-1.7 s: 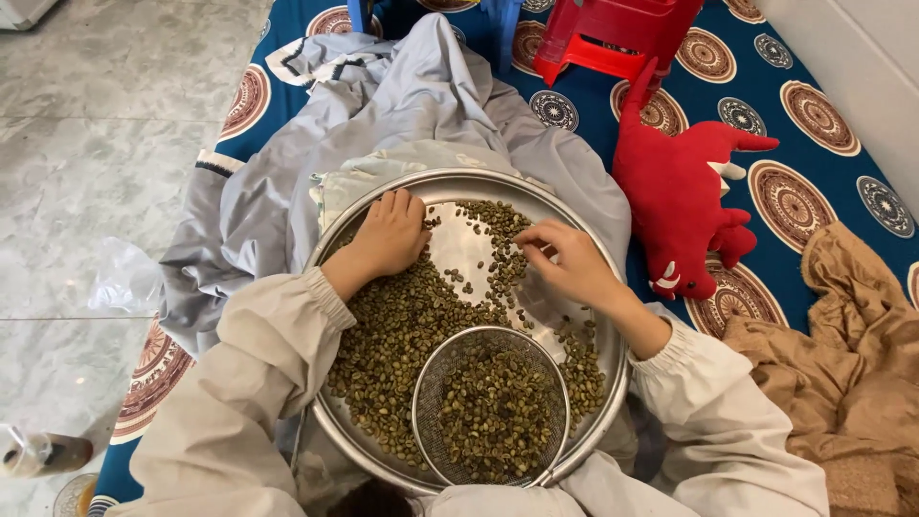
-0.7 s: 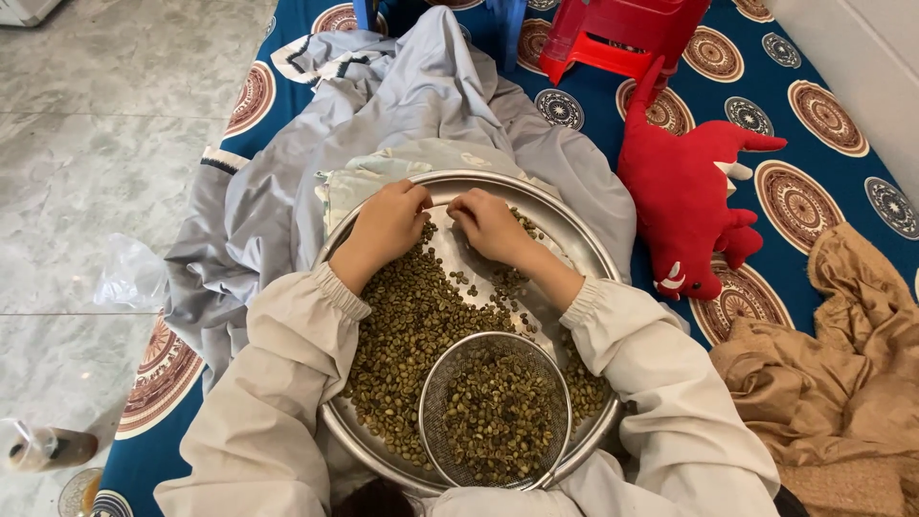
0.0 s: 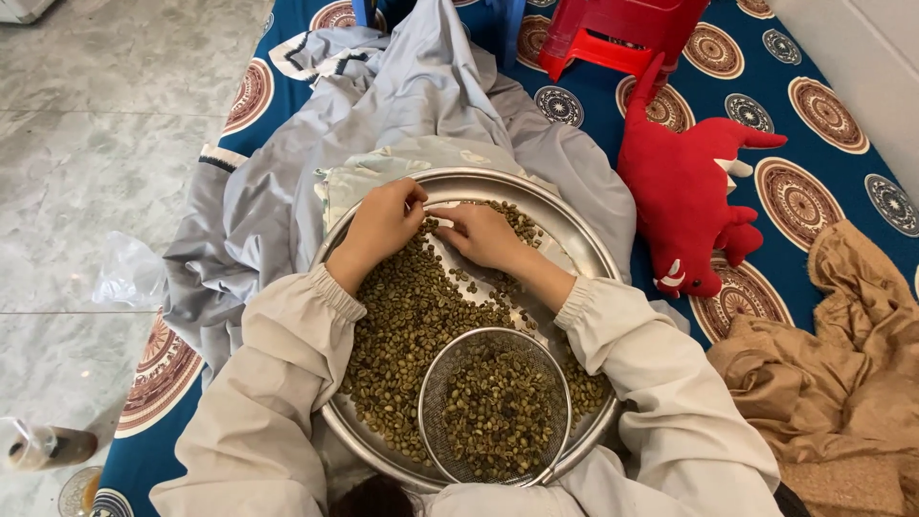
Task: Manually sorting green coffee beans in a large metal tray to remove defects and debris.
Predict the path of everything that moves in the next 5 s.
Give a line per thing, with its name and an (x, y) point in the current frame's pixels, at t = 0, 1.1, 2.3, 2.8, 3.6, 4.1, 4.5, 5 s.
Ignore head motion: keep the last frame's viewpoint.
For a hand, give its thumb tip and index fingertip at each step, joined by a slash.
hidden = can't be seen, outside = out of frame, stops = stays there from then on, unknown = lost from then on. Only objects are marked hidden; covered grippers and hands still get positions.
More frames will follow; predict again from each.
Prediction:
left hand: (416, 206)/(421, 201) (424, 214)/(425, 216) (431, 188)/(437, 188) (450, 197)/(467, 199) (441, 187)/(441, 188) (433, 200)/(444, 206) (442, 226)/(446, 223) (444, 232)/(445, 230)
right hand: (442, 231)/(431, 214) (496, 201)/(487, 197) (456, 198)/(454, 197) (473, 178)/(460, 178) (503, 178)/(500, 188) (486, 217)/(473, 210) (473, 221)/(465, 214) (464, 239)/(458, 231)

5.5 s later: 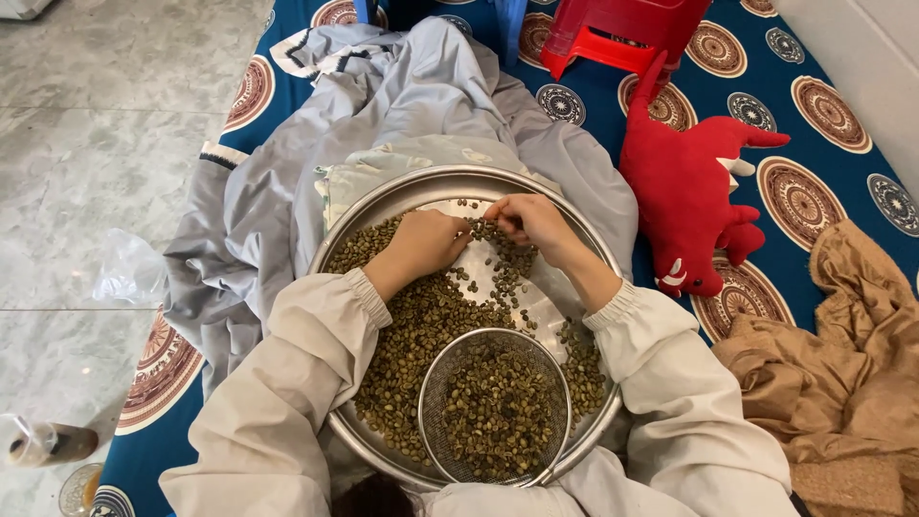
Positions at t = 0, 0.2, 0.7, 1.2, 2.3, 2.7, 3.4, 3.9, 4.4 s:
left hand: (465, 238)/(464, 235) (466, 236)/(462, 235) (452, 202)/(453, 206) (427, 198)/(428, 201) (462, 235)/(473, 231) (467, 239)/(485, 227) (463, 219)/(467, 213) (480, 238)/(484, 238) (478, 230)/(471, 225)
right hand: (507, 210)/(493, 217) (498, 240)/(492, 236) (489, 244)/(479, 240) (474, 256)/(474, 251) (502, 233)/(499, 229) (496, 237)/(491, 232) (492, 239)/(495, 236) (525, 193)/(524, 201) (529, 203)/(518, 197)

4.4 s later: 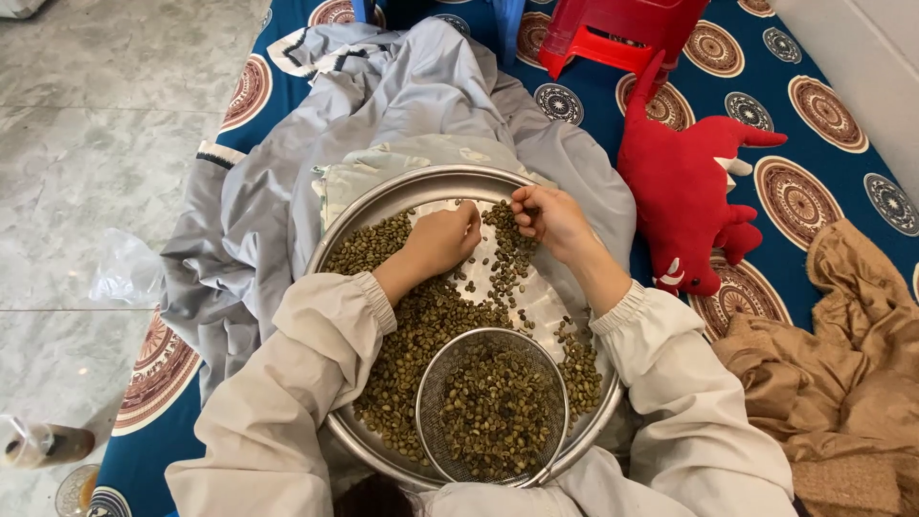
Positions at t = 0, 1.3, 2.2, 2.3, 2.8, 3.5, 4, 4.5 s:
left hand: (477, 228)/(469, 223) (453, 200)/(448, 205) (474, 219)/(477, 220) (473, 222)/(474, 223) (477, 209)/(473, 204) (441, 184)/(445, 188) (461, 200)/(453, 214) (470, 220)/(475, 216)
right hand: (527, 202)/(516, 195) (480, 229)/(485, 227) (501, 230)/(495, 223) (501, 232)/(493, 227) (496, 206)/(496, 211) (502, 227)/(501, 216) (483, 219)/(476, 212) (494, 193)/(493, 202)

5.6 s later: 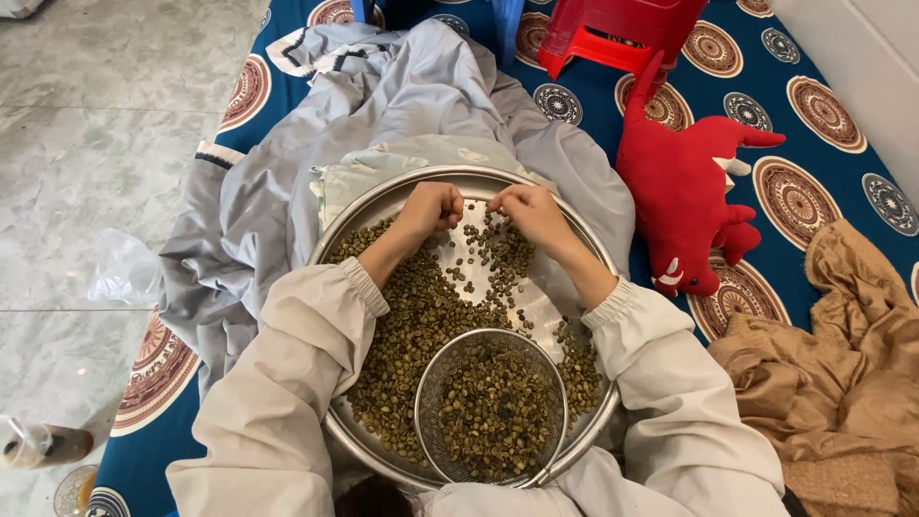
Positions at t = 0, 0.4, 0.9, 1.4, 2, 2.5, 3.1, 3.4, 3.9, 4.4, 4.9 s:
left hand: (456, 203)/(463, 215) (482, 230)/(482, 225) (475, 228)/(471, 226) (470, 227)/(474, 226) (463, 224)/(471, 222) (454, 216)/(458, 213) (453, 221)/(457, 220) (473, 235)/(473, 230) (476, 234)/(478, 229) (465, 204)/(465, 213) (474, 238)/(475, 235)
right hand: (506, 202)/(491, 206) (508, 232)/(499, 223) (509, 211)/(508, 213) (503, 216)/(495, 212) (486, 218)/(482, 214) (508, 180)/(504, 183) (479, 222)/(477, 219) (513, 195)/(507, 196) (505, 228)/(490, 219) (496, 226)/(495, 219) (501, 231)/(496, 225)

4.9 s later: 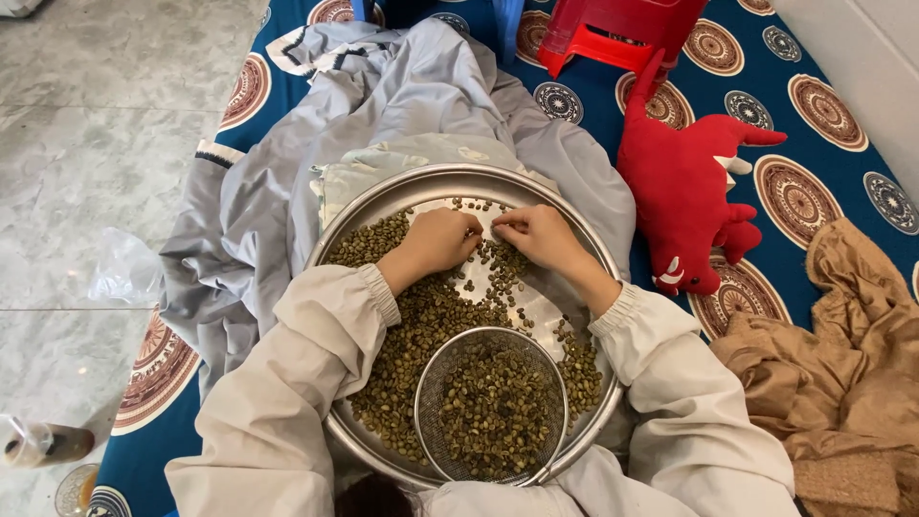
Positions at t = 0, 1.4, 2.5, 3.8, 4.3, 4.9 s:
left hand: (474, 238)/(475, 235) (474, 236)/(473, 232) (465, 224)/(466, 221) (476, 261)/(476, 253) (466, 234)/(468, 230) (462, 229)/(466, 225)
right hand: (501, 231)/(496, 225) (494, 243)/(487, 237) (490, 238)/(481, 231) (500, 259)/(495, 250) (482, 237)/(489, 233) (476, 230)/(482, 223)

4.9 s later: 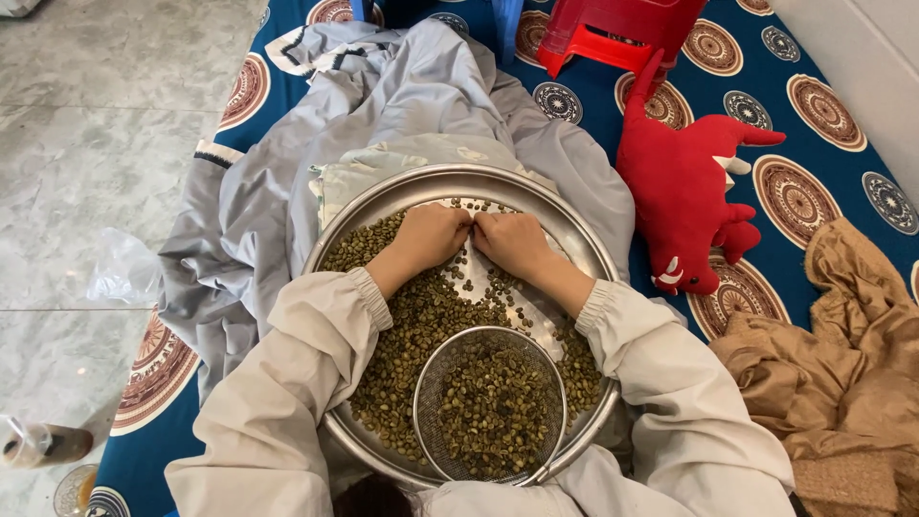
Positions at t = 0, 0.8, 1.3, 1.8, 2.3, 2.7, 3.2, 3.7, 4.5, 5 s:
left hand: (462, 229)/(466, 225) (464, 226)/(464, 223) (453, 209)/(462, 215) (463, 227)/(468, 223) (468, 231)/(470, 228) (469, 231)/(468, 226) (476, 220)/(469, 220) (469, 202)/(442, 229) (484, 244)/(473, 259) (487, 254)/(484, 253)
right hand: (476, 230)/(482, 224) (527, 207)/(514, 207) (495, 243)/(493, 240) (519, 198)/(516, 201) (485, 230)/(477, 225) (483, 229)/(485, 225) (529, 206)/(521, 200) (515, 259)/(513, 253) (506, 255)/(507, 248) (518, 254)/(507, 245)

